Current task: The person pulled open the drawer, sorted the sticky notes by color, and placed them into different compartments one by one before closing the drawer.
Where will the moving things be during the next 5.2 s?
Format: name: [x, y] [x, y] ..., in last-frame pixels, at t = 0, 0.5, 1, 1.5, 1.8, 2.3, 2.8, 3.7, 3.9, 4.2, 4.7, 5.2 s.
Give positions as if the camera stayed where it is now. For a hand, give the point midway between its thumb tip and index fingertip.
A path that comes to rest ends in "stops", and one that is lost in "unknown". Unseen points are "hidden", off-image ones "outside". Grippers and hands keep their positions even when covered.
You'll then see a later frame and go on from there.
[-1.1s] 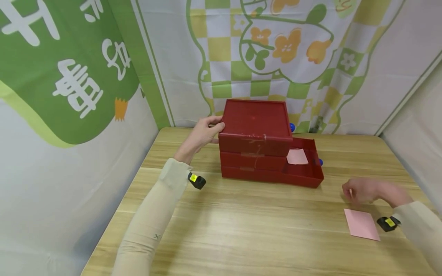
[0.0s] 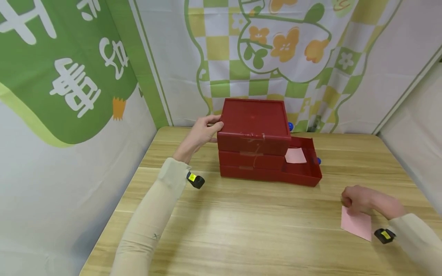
pink sticky note: [356, 223] [356, 223] [353, 194] [340, 170] [332, 165] [314, 159] [304, 167] [296, 170] stops
right hand: [341, 207] [340, 207] [339, 183] [330, 161] [323, 156] [306, 150] [293, 160] [301, 144] [308, 141] [312, 147] [307, 154] [303, 155]

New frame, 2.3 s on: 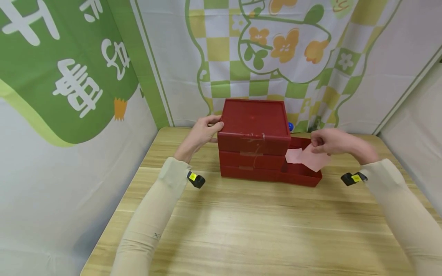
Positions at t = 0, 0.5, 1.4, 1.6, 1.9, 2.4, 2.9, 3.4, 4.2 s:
pink sticky note: [314, 158] [304, 166] [296, 169] [296, 169] [296, 169] [296, 169] [296, 169] [296, 169] hidden
red drawer with blue knob: [302, 163] [302, 163] [302, 163] [302, 163] [302, 163] [302, 162] [297, 162] [289, 162] [282, 167]
right hand: [306, 150] [293, 160] [301, 144] [308, 141] [312, 147] [307, 155] [303, 155] [290, 153] [276, 154]

